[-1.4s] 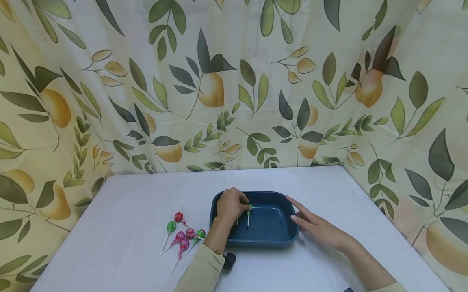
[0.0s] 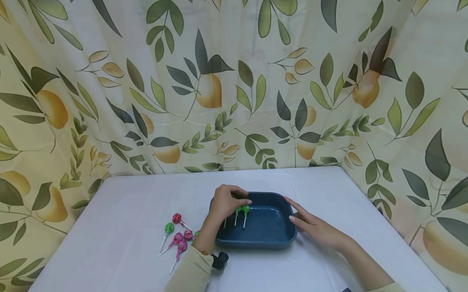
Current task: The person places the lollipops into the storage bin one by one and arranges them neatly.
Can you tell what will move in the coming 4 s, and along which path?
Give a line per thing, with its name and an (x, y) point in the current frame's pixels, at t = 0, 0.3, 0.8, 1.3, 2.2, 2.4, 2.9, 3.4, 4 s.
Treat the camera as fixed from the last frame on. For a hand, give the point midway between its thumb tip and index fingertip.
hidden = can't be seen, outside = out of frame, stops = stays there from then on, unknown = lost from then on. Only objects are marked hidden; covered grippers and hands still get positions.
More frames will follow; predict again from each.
left hand: (257, 198) (252, 198) (237, 197) (216, 200) (187, 209) (186, 213) stops

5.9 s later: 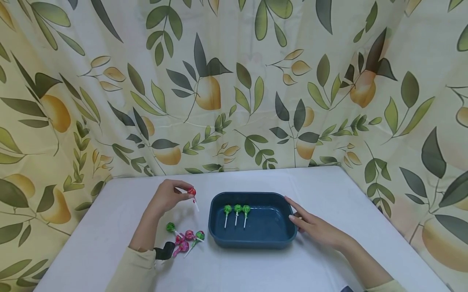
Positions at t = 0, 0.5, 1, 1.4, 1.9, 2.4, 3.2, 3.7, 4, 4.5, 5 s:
red lollipop: (193, 195) (207, 192) (221, 191) (231, 194) (243, 198) (253, 203) (256, 209) stops
left hand: (201, 191) (215, 188) (229, 187) (240, 189) (252, 195) (262, 200) (265, 205) stops

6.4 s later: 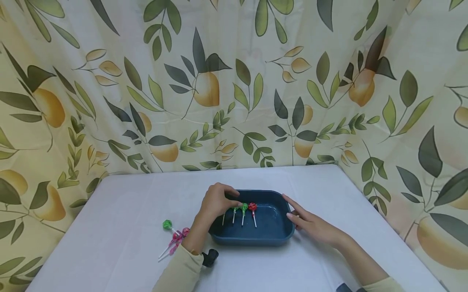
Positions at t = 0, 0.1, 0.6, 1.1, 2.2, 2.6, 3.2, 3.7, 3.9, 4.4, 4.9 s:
left hand: (248, 199) (246, 199) (227, 198) (205, 203) (176, 215) (175, 217) (178, 224) (177, 220) (177, 220) (177, 220) (177, 216)

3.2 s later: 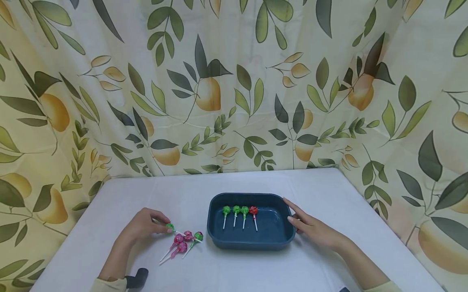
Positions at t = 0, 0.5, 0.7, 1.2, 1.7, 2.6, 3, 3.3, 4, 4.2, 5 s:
green lollipop: (172, 229) (170, 226) (170, 226) (170, 226) (171, 222) (178, 211) (185, 205) (192, 202) (206, 197) (213, 196) (231, 198)
left hand: (179, 227) (178, 223) (179, 223) (178, 223) (178, 219) (186, 207) (192, 201) (200, 198) (215, 193) (220, 192) (239, 194)

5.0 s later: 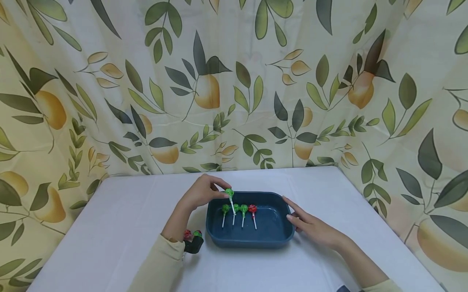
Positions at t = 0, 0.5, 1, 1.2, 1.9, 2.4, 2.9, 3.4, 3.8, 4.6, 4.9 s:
green lollipop: (230, 196) (241, 199) (250, 202) (252, 204) (263, 208) (263, 210) stops
left hand: (238, 192) (249, 195) (259, 197) (261, 200) (272, 203) stops

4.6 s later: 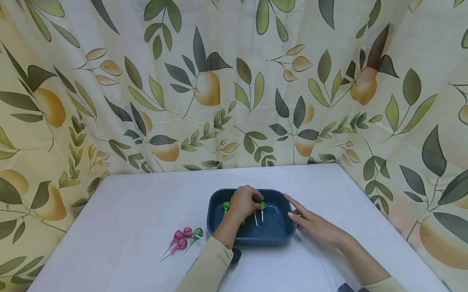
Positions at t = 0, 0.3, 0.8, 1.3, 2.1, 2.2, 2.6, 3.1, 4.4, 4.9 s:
left hand: (272, 202) (271, 203) (272, 200) (268, 200) (238, 195) (233, 194) (212, 197) (193, 213) (188, 234) (188, 235)

